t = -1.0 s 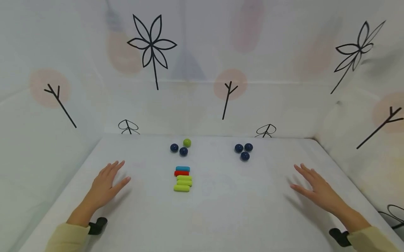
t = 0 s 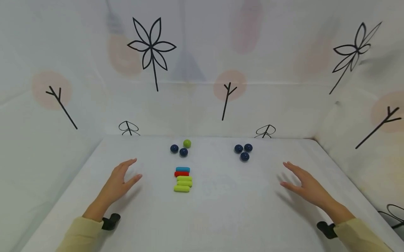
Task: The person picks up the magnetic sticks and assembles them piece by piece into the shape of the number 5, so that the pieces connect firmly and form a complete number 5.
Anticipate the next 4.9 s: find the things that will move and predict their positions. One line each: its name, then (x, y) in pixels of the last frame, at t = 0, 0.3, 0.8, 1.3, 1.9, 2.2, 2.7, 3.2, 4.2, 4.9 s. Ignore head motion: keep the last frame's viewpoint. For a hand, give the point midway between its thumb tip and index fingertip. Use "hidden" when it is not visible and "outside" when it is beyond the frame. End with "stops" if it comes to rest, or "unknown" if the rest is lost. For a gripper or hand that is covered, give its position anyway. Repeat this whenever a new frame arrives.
light blue magnetic stick: (182, 169) (182, 169) (182, 169) (182, 169) (182, 169) (182, 169) (182, 169) (182, 169) (184, 169) (194, 167)
left hand: (143, 169) (148, 168) (156, 167) (164, 167) (173, 166) (177, 165) (183, 165) (187, 167) (189, 168) (199, 167)
right hand: (289, 175) (286, 173) (281, 171) (276, 170) (266, 167) (262, 166) (258, 162) (254, 159) (251, 158) (251, 158)

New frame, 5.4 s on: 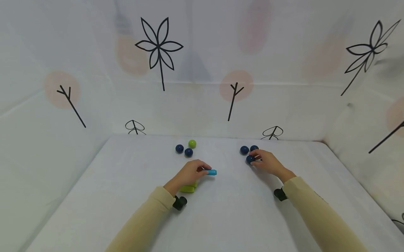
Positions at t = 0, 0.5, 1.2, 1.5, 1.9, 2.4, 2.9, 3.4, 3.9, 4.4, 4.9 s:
light blue magnetic stick: (210, 172) (218, 176) (224, 179) stops
dark blue magnetic ball: (250, 160) (250, 160) (250, 161) (250, 162) (246, 168) (243, 176) (239, 180) stops
left hand: (215, 172) (222, 175) (229, 178) (229, 178) (229, 178) (229, 178) (230, 178) (232, 178) (231, 178) (224, 172) (216, 167)
right hand: (257, 160) (257, 161) (257, 161) (256, 163) (253, 170) (249, 178) (246, 181) stops

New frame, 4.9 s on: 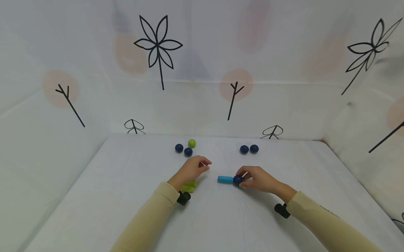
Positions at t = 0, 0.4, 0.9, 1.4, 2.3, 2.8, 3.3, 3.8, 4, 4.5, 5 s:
dark blue magnetic ball: (188, 152) (188, 152) (188, 152) (188, 152) (190, 160) (198, 164) (207, 171) (212, 178) stops
left hand: (215, 167) (208, 162) (200, 155) (195, 151) (197, 159) (205, 164) (213, 172) (219, 178) (220, 179) (218, 177) (210, 172)

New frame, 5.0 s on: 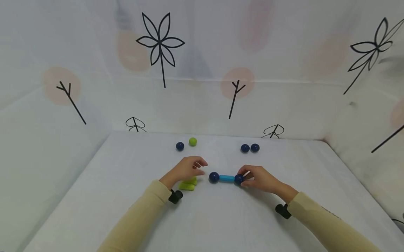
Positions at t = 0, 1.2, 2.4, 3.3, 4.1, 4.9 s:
red magnetic stick: hidden (189, 171) (191, 168) (203, 177) (211, 185) (213, 187)
left hand: (211, 170) (195, 171) (196, 168) (208, 178) (217, 186) (219, 180)

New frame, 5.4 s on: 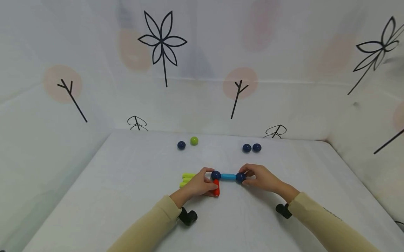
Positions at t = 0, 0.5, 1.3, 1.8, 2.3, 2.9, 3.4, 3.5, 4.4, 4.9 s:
dark blue magnetic ball: (257, 148) (257, 148) (257, 148) (256, 148) (255, 150) (257, 159) (258, 165) (257, 167) (254, 181) (246, 188)
right hand: (247, 179) (253, 170) (264, 156) (266, 151) (267, 152) (263, 159) (264, 166) (263, 168) (260, 182) (252, 189)

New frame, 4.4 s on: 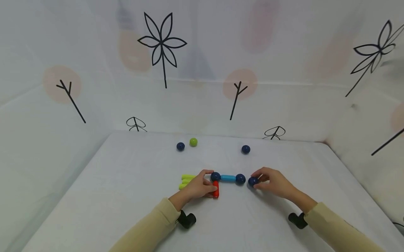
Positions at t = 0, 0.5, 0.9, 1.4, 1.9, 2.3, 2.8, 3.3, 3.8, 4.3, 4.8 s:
dark blue magnetic ball: (253, 182) (246, 189) (237, 195) (229, 200) (222, 203) (218, 202) stops
left hand: (221, 181) (221, 181) (221, 180) (221, 180) (221, 181) (221, 180) (221, 180) (221, 180) (221, 180) (216, 180) (202, 172)
right hand: (259, 183) (252, 190) (244, 196) (235, 200) (229, 203) (226, 203) (231, 200) (235, 195) (235, 185) (242, 179) (245, 179)

